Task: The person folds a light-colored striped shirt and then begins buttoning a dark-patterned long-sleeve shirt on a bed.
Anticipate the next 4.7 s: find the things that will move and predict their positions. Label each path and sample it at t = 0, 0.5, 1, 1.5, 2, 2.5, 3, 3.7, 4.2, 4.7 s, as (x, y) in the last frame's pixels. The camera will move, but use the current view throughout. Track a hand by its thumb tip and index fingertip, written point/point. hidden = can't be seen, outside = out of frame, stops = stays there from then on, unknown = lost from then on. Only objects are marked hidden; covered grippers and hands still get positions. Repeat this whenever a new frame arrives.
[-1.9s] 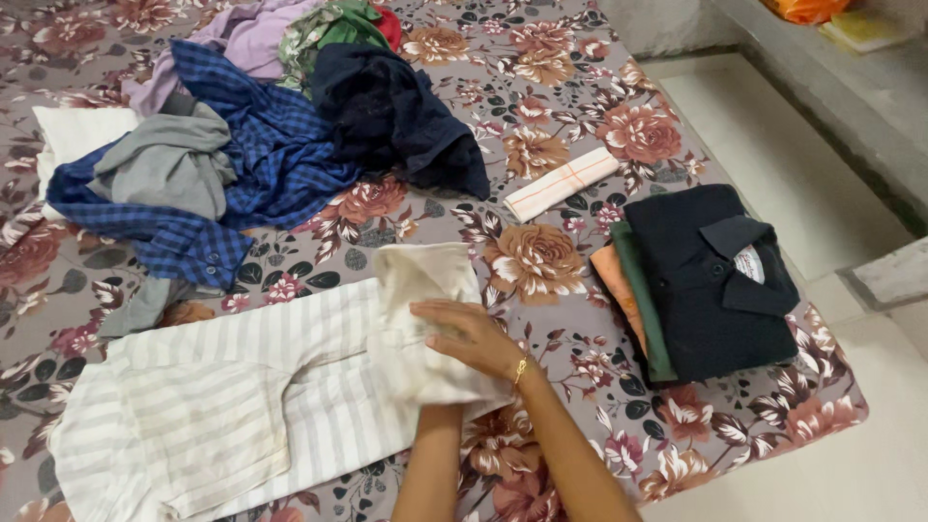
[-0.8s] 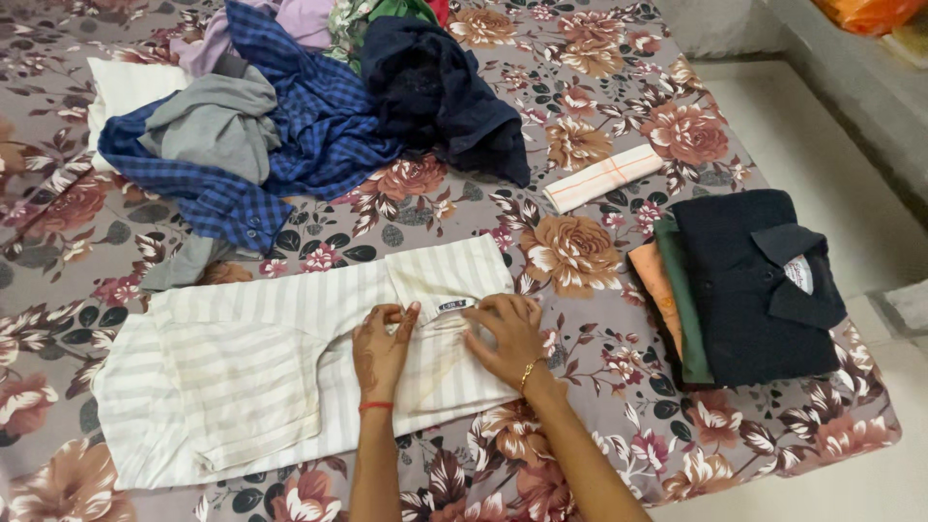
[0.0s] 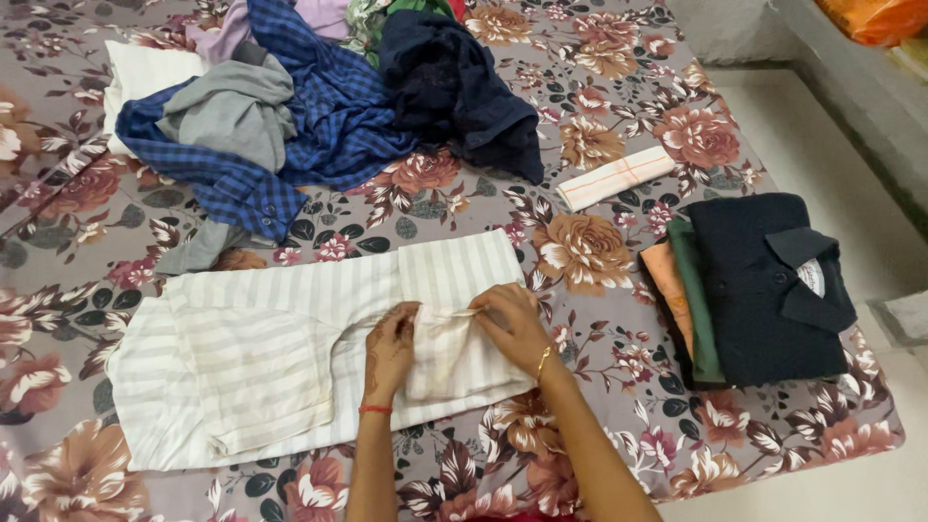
left hand: (409, 320)/(413, 305) (418, 315)/(397, 308) (438, 308)/(425, 280) (459, 287)/(443, 257) (460, 288)/(442, 257) (461, 286)/(442, 257) (461, 298)/(441, 267) (457, 299)/(437, 271) (459, 297)/(439, 268) (415, 299)/(420, 270)
right hand: (476, 320)/(474, 312) (499, 336)/(499, 325) (497, 361)/(506, 327) (487, 358)/(499, 328) (473, 290)/(505, 259) (475, 288)/(505, 258) (474, 291)/(503, 262) (489, 294)/(512, 265) (510, 316)/(513, 279) (510, 326)/(508, 275)

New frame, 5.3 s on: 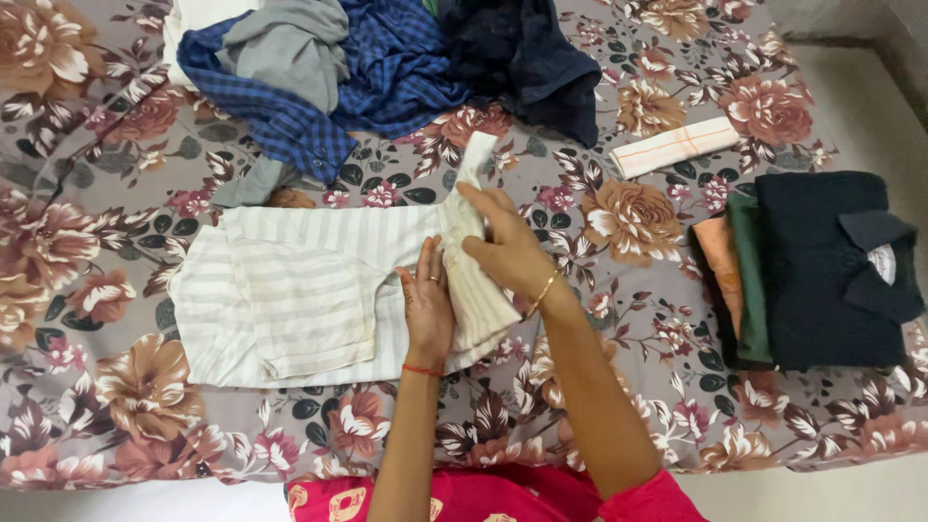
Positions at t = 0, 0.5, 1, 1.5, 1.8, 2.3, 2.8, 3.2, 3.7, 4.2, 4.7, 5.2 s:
white and grey striped shirt: (348, 290) (326, 294) (321, 294) (326, 290) (327, 287) (340, 287) (326, 289) (326, 293) (330, 292) (332, 292) (333, 296) (458, 285)
left hand: (398, 266)/(433, 236) (401, 305)/(429, 279) (413, 311)/(434, 292) (412, 307)/(434, 290) (406, 326)/(426, 306) (441, 341)/(457, 327) (394, 269)/(374, 234) (384, 271)/(344, 241) (388, 269)/(349, 241) (384, 272)/(352, 241) (391, 298)/(365, 267) (491, 294)/(485, 262)
right hand: (468, 243)/(461, 188) (361, 286)/(361, 234) (361, 308)/(354, 284) (541, 453)/(532, 427) (582, 482)/(572, 458) (523, 441)/(512, 424) (407, 283)/(402, 257) (409, 266)/(432, 232) (415, 221)/(422, 190) (437, 288)/(452, 252) (438, 297)/(444, 241) (556, 276)/(566, 210)

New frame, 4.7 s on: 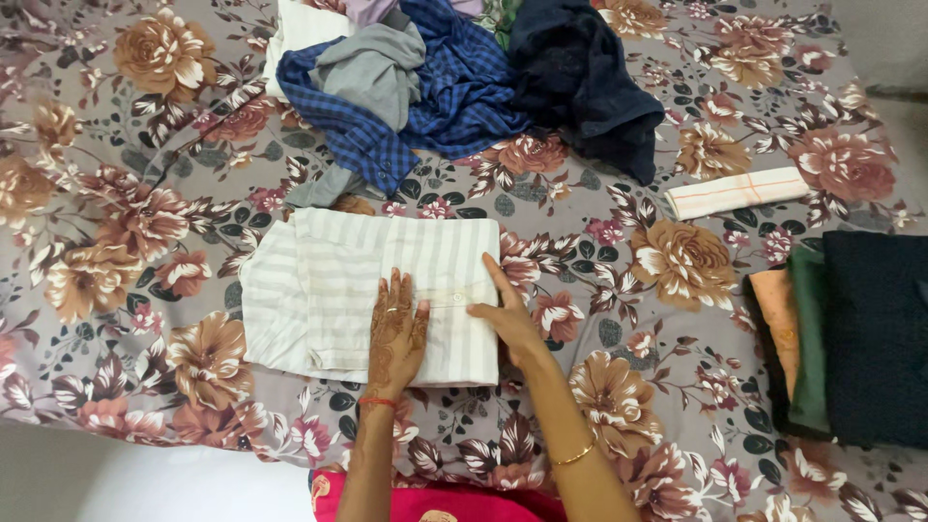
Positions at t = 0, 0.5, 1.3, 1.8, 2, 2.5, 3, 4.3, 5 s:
white and grey striped shirt: (373, 297) (492, 302) (478, 304) (470, 305) (468, 307) (466, 310) (467, 314) (532, 334) (535, 344)
left hand: (426, 306)/(406, 273) (523, 315)/(521, 283) (471, 382)/(509, 365) (455, 403)/(496, 394) (444, 401)/(477, 401) (484, 276)/(470, 240) (475, 274)/(459, 242) (424, 291)/(423, 272) (518, 304)/(518, 267)
right hand: (471, 311)/(484, 258) (590, 305)/(608, 241) (440, 307)/(454, 241) (411, 312)/(415, 260) (474, 292)/(470, 264) (481, 307)/(489, 263) (507, 305)/(537, 283) (559, 357)/(546, 344) (559, 305)/(567, 279)

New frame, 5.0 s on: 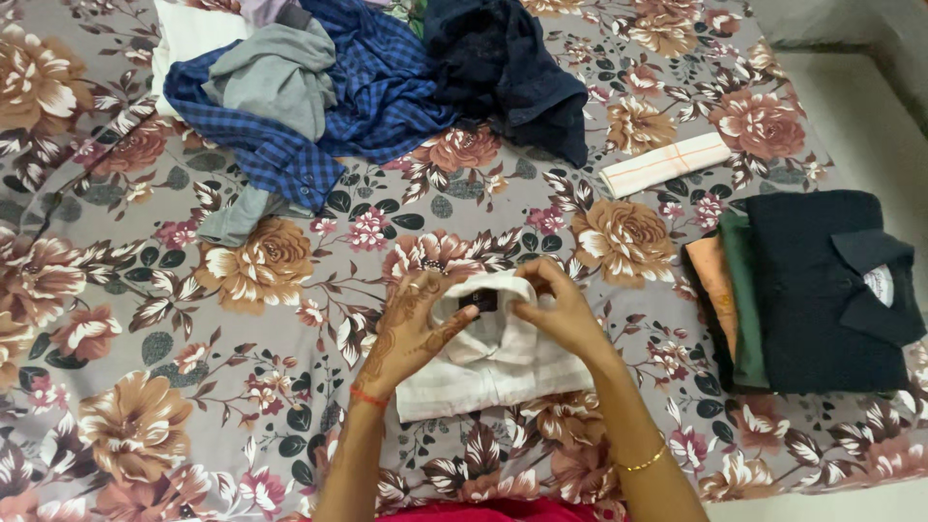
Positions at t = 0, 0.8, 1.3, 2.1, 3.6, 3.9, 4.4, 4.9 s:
white and grey striped shirt: (493, 352) (486, 331) (490, 337) stops
left hand: (469, 317)/(464, 278) (484, 386)/(471, 361) (476, 339)/(474, 316) (508, 329)/(520, 308) (454, 261)/(461, 242) (444, 256)/(433, 241) (405, 291)/(396, 288) (397, 283)/(393, 270)
right hand: (511, 309)/(516, 281) (537, 374)/(545, 356) (535, 331)/(528, 324) (542, 330)/(535, 318) (449, 313)/(461, 309) (455, 312)/(466, 302) stops

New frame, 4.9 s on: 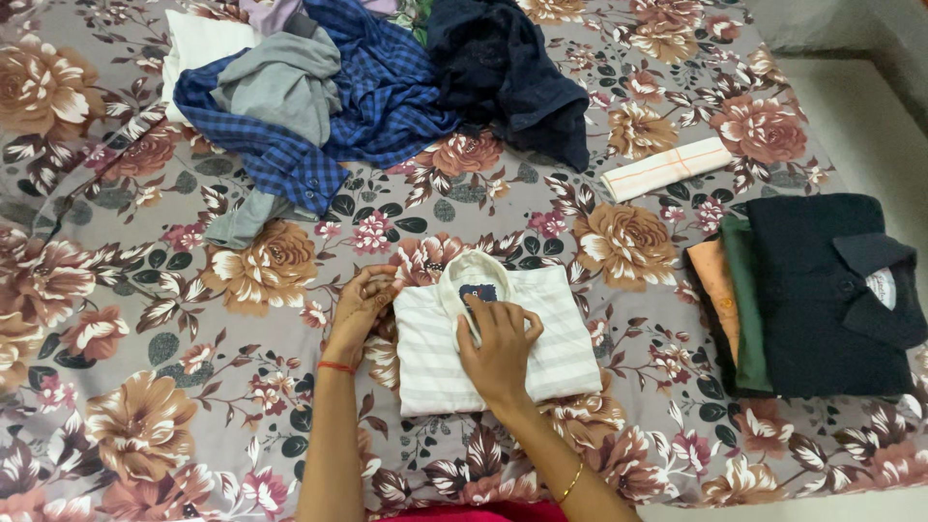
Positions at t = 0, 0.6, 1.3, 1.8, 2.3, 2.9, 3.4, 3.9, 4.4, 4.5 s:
left hand: (399, 288)/(396, 274) (403, 298)/(399, 279) (397, 290)/(388, 276) (398, 286)/(392, 276) (401, 288)/(394, 278) (403, 284)/(386, 275) (403, 287)/(394, 283) (400, 280)/(390, 276) (442, 333)/(430, 298) (466, 343)/(453, 301)
right hand: (460, 321)/(466, 301) (398, 388)/(409, 386) (401, 400)/(399, 383) (403, 425)/(397, 401) (414, 432)/(402, 414) (414, 444)/(402, 425) (417, 429)/(406, 407) (396, 480)/(390, 466) (526, 352)/(526, 328) (525, 340)/(534, 307)

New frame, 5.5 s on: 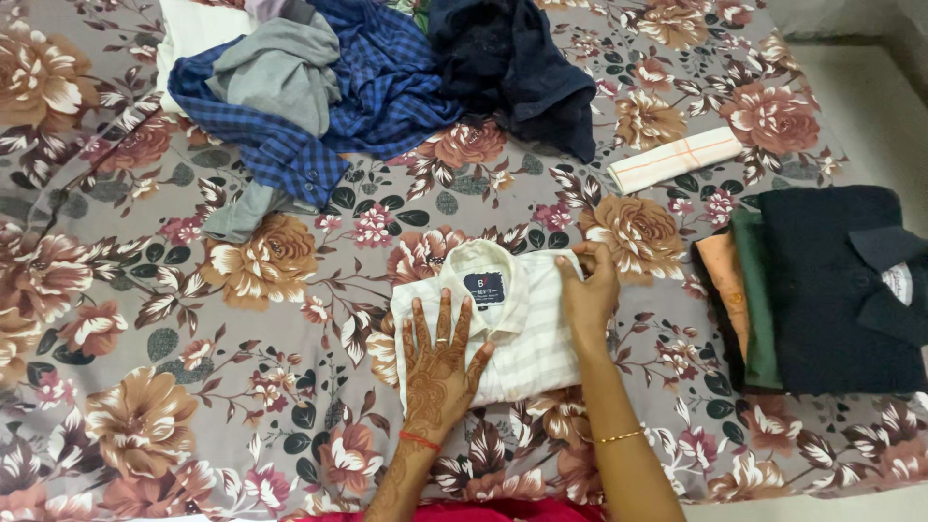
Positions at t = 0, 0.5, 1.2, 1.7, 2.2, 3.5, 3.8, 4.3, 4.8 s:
left hand: (490, 346)/(467, 296) (472, 334)/(459, 293) (490, 347)/(460, 297) (486, 338)/(458, 299) (486, 339)/(459, 297) (443, 412)/(475, 361) (420, 432)/(419, 354) (415, 365)/(387, 316) (425, 364)/(414, 316)
right hand: (558, 261)/(573, 255) (543, 288)/(544, 270) (506, 329)/(519, 281) (494, 341)/(511, 294) (495, 338)/(510, 292) (562, 398)/(518, 350) (584, 392)/(551, 350) (578, 323)/(590, 305) (571, 333)/(575, 288)

